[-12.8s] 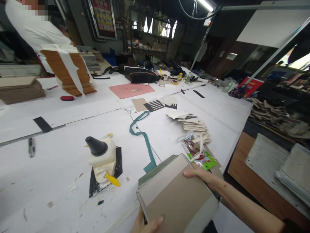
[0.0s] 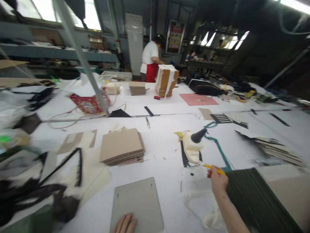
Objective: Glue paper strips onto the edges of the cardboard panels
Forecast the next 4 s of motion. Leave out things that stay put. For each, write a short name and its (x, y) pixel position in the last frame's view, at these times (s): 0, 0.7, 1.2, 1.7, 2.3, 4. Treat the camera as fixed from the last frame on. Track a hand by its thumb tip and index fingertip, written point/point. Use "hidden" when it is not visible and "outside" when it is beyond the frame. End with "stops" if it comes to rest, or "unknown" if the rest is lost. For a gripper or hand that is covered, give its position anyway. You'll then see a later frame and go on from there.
yellow glue brush: (215, 169) (86, 215) (58, 145) (77, 141) (98, 136) (154, 191)
brown cardboard sheet: (121, 144) (121, 144) (121, 144) (121, 144) (121, 144) (135, 207)
right hand: (211, 167)/(212, 167) (130, 188)/(132, 189) (105, 136)/(109, 139) unknown

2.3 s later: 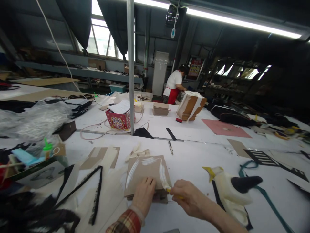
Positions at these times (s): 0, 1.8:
yellow glue brush: (172, 192) outside
brown cardboard sheet: (147, 173) outside
left hand: (152, 190)/(155, 186) outside
right hand: (176, 195)/(173, 199) outside

